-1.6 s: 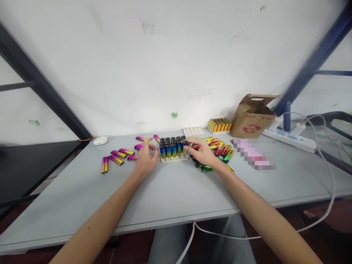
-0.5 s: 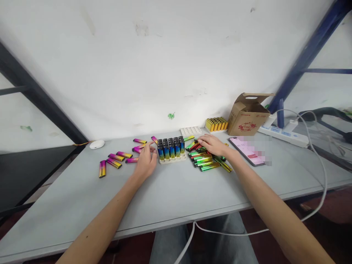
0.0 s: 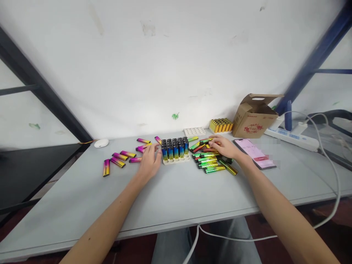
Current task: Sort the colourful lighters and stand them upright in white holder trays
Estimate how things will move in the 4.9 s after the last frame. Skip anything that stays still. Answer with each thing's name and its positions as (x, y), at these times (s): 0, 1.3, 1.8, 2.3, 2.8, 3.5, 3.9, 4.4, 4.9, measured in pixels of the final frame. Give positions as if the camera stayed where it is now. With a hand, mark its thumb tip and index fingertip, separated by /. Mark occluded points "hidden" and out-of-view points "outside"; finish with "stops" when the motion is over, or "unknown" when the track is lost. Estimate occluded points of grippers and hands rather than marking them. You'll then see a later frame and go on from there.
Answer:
white holder tray with upright lighters: (175, 153) (175, 153) (176, 154) (180, 159) (178, 152) (178, 151) (173, 149) stops
blue and gold lighter: (181, 152) (181, 152) (182, 152) (188, 156) (184, 149) (184, 150) (179, 148) stops
magenta and gold lighter: (158, 140) (158, 140) (158, 140) (158, 140) (158, 140) (159, 152) (154, 145) (166, 146) (196, 139)
left hand: (159, 151)/(160, 145) (169, 163)/(164, 155) (173, 165)/(168, 143) (178, 171)/(171, 147) unknown
right hand: (210, 143)/(211, 149) (192, 159)/(188, 143) (190, 162)/(187, 150) (195, 163)/(194, 156) (193, 159)/(189, 151) (190, 160)/(190, 152) (184, 157)/(187, 152) (188, 145)/(184, 141) (198, 134)/(192, 139)

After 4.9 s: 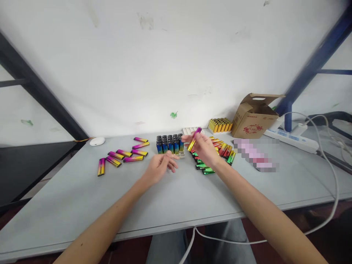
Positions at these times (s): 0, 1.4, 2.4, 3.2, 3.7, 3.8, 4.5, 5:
magenta and gold lighter: (194, 139) (196, 145) (194, 143) (183, 149) stops
left hand: (171, 150)/(177, 161) (149, 145)/(152, 159) (149, 145)/(151, 159) (149, 144)/(155, 150) (153, 151)/(152, 147) (153, 152)/(154, 149) (145, 150)/(145, 145) (147, 143)/(146, 141)
right hand: (196, 134)/(190, 139) (194, 138)/(194, 145) (191, 138)/(190, 140) (183, 148)/(185, 142) (194, 145)/(194, 142) (194, 147)/(194, 145) (193, 149)/(194, 145) (192, 149)/(193, 144)

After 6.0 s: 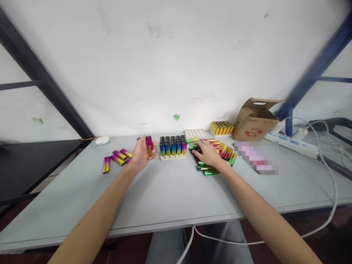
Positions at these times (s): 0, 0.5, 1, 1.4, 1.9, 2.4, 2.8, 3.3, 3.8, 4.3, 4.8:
magenta and gold lighter: (149, 146) (152, 148) (156, 150) (158, 151) (158, 152) (161, 153) (162, 155) (163, 154) (154, 144) (161, 151) (162, 152)
left hand: (147, 136)/(153, 145) (153, 141)/(154, 150) (156, 143)/(157, 152) (158, 145)/(159, 153) (159, 145)/(160, 152) (160, 145)/(163, 154) (162, 148)/(163, 154) (163, 148)/(164, 155) (153, 139)/(158, 142) (163, 151)/(161, 146) (165, 153)/(163, 151)

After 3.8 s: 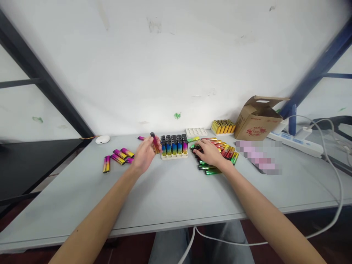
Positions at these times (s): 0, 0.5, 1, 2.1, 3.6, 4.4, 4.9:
magenta and gold lighter: (155, 143) (162, 150) (163, 151) stops
magenta and gold lighter: (143, 139) (143, 139) (143, 139) (143, 139) (152, 146) (144, 141) (150, 145)
left hand: (154, 138)/(158, 140) (164, 149)/(162, 145) (166, 151)/(164, 149) (158, 157)/(151, 139) (151, 149)/(152, 143) (139, 131)/(149, 138) (148, 136)/(151, 144)
right hand: (195, 150)/(195, 146) (195, 150)/(195, 147) (195, 150)/(195, 147) (182, 157)/(187, 135) (182, 155)/(186, 140) (193, 147)/(192, 144) (192, 148)/(191, 145)

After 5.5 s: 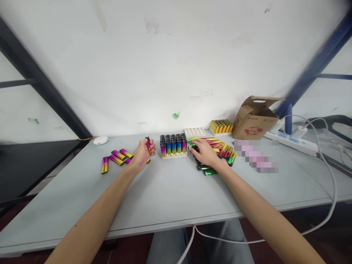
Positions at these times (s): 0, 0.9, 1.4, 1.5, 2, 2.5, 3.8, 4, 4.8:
magenta and gold lighter: (149, 146) (151, 145) (156, 144) (160, 147) (172, 155) (170, 150) stops
magenta and gold lighter: (143, 157) (143, 157) (143, 157) (143, 157) (143, 157) (143, 157) (152, 150) (152, 147) (148, 142)
left hand: (149, 141)/(150, 144) (146, 138)/(153, 144) (159, 142)/(158, 142) (164, 147)/(162, 144) (174, 158)/(171, 148) (147, 142)/(148, 141) (153, 152)/(155, 150) (154, 149)/(154, 142) (145, 133)/(152, 140)
right hand: (191, 148)/(190, 145) (191, 145)/(190, 142) (191, 145)/(188, 142) (190, 146)/(186, 143) (176, 156)/(176, 154) (174, 151)/(173, 148) (191, 139)/(187, 135) stops

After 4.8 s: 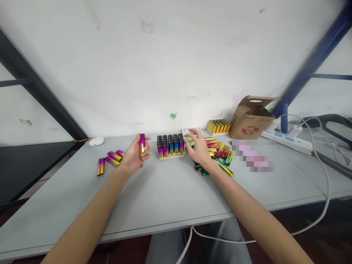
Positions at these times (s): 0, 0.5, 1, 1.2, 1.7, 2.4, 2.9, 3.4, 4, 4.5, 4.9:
magenta and gold lighter: (142, 143) (146, 148) (147, 148) (147, 148) (151, 149) (168, 154) (178, 143) (172, 150) stops
magenta and gold lighter: (122, 153) (122, 153) (122, 153) (122, 153) (122, 153) (122, 153) (122, 153) (122, 153) (139, 150) (137, 144) (141, 144)
left hand: (142, 134)/(149, 140) (146, 139)/(147, 149) (149, 143)/(149, 149) (148, 143)/(148, 149) (149, 142)/(154, 147) (173, 157)/(177, 153) (154, 143)/(158, 149) (142, 152)/(141, 154) (141, 152)/(141, 148) (145, 145)/(145, 144) (143, 140)/(152, 143)
right hand: (187, 141)/(184, 137) (186, 141)/(183, 138) (186, 141)/(183, 137) (186, 141)/(183, 137) (187, 140)/(184, 137) (174, 149)/(172, 144) (183, 139)/(184, 136) (177, 149)/(174, 145) (181, 147)/(178, 137) (183, 145)/(181, 137) (183, 144)/(181, 138)

